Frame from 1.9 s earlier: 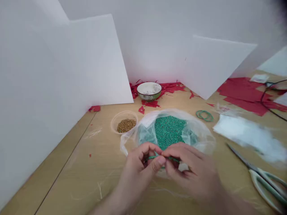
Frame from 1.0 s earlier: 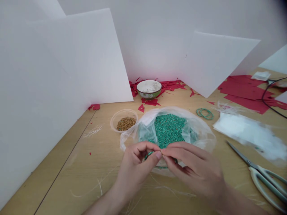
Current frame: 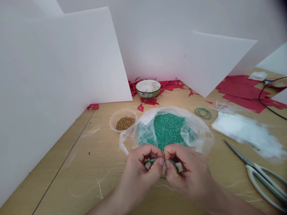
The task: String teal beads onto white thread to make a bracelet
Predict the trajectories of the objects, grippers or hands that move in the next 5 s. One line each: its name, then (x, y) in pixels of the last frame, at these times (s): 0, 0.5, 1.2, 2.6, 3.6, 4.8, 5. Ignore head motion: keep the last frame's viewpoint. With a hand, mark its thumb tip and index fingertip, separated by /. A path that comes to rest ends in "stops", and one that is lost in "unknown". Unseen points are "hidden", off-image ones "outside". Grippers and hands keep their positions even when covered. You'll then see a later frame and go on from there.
teal bead bracelet: (161, 167) (164, 158) (158, 154) (158, 137) (156, 135) (149, 131) (149, 131)
left hand: (165, 159)/(164, 164) (162, 153)/(161, 153) (151, 140)/(152, 137) (151, 140)/(157, 142) (149, 138)/(154, 142) (148, 139)/(150, 136) (148, 140)/(149, 137)
right hand: (168, 161)/(168, 165) (166, 158)/(165, 154) (167, 140)/(160, 139) (169, 139)/(169, 131) (170, 137)/(168, 131) (164, 155)/(156, 146) (163, 156)/(154, 147)

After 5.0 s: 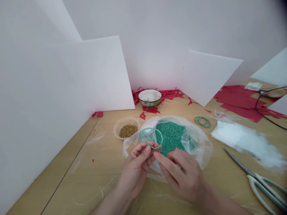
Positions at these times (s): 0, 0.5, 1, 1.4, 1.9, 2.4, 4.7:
teal bead bracelet: (152, 139) (152, 140) (154, 140) (160, 145) (166, 148) (165, 150) (203, 122)
left hand: (150, 147)/(151, 144) (151, 147)/(153, 146) (152, 148)/(154, 147) (156, 152)/(160, 151) (162, 157)/(165, 157) (161, 155)/(164, 157) (148, 209)/(147, 208)
right hand: (165, 163)/(156, 154) (167, 161)/(159, 151) (172, 155)/(167, 142) (170, 156)/(168, 138) (167, 161)/(163, 142) (174, 147)/(169, 138) (212, 165)/(208, 167)

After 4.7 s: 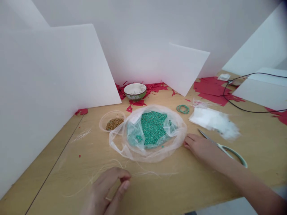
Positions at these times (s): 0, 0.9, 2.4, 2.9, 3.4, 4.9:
long white thread: (114, 164) (114, 164) (114, 164) (118, 176) (104, 172) (142, 153)
left hand: (130, 182)/(130, 182) (159, 150)/(158, 159) unknown
right hand: (187, 143)/(185, 145) (164, 154)/(161, 155) unknown

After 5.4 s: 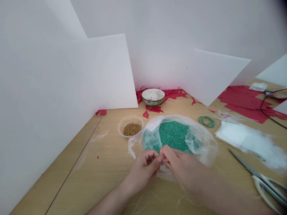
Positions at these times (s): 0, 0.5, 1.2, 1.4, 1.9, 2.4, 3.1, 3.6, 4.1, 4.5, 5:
long white thread: (161, 162) (163, 164) (159, 162) (157, 155) (155, 148) (159, 154) (159, 162) (160, 163) (160, 163) (160, 163) (161, 161)
left hand: (165, 157)/(161, 166) (166, 161)/(163, 170) (163, 156)/(157, 165) (159, 150)/(157, 160) (155, 148)/(155, 157) (159, 152)/(158, 154) (170, 163)/(166, 165) (170, 164)/(167, 164) (170, 168)/(168, 163) (171, 166)/(169, 165) (162, 162)/(163, 173)
right hand: (170, 165)/(166, 169) (164, 152)/(159, 152) (159, 165)/(164, 169) (164, 152)/(166, 158) (165, 149)/(164, 155) (166, 148)/(165, 152) (168, 161)/(164, 162) (169, 161)/(166, 165) (169, 161)/(166, 165) (170, 160)/(164, 164) (166, 158)/(165, 161)

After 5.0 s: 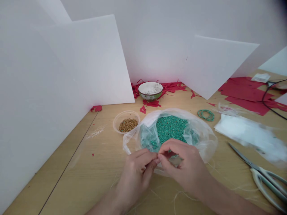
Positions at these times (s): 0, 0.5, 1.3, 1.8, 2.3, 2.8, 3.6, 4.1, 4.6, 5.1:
long white thread: (158, 156) (164, 140) (159, 106) (158, 96) (162, 86) (162, 80) (160, 75) (206, 93) (179, 108) (178, 104)
thin beading needle: hidden hidden hidden hidden (135, 20) (135, 8) (131, 18) hidden hidden hidden
left hand: (158, 159)/(159, 170) (144, 143)/(148, 144) (136, 49)/(128, 61) (120, 16)/(133, 33) outside outside outside (226, 72)/(228, 83) (186, 95)/(189, 99) (189, 94)/(186, 97)
right hand: (162, 155)/(160, 158) (185, 126)/(184, 131) (176, 153)/(171, 159) (175, 146)/(171, 152) (178, 143)/(173, 147) (179, 141)/(170, 142) (175, 138)/(166, 141) (216, 92)/(199, 95) (181, 104)/(178, 108) (181, 104)/(180, 103)

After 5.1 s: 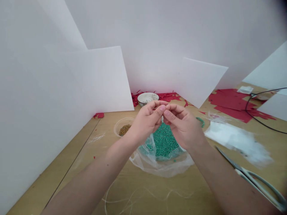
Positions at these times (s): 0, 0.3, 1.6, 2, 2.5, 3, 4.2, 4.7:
long white thread: (163, 111) (180, 109) (160, 123) (148, 125) (149, 128) (148, 127) (175, 111) (157, 165)
left hand: (168, 104)/(169, 106) (170, 115)/(173, 123) (139, 118)/(143, 118) (147, 115)/(152, 118) (147, 115)/(154, 120) (147, 115)/(154, 120) (134, 125)/(134, 134) (147, 181)/(147, 191)
right hand: (165, 111)/(165, 111) (196, 95)/(195, 99) (195, 104)/(196, 100) (150, 127)/(150, 131) (149, 128)/(149, 130) (148, 127)/(148, 129) (250, 82)/(257, 79) (169, 143)/(168, 149)

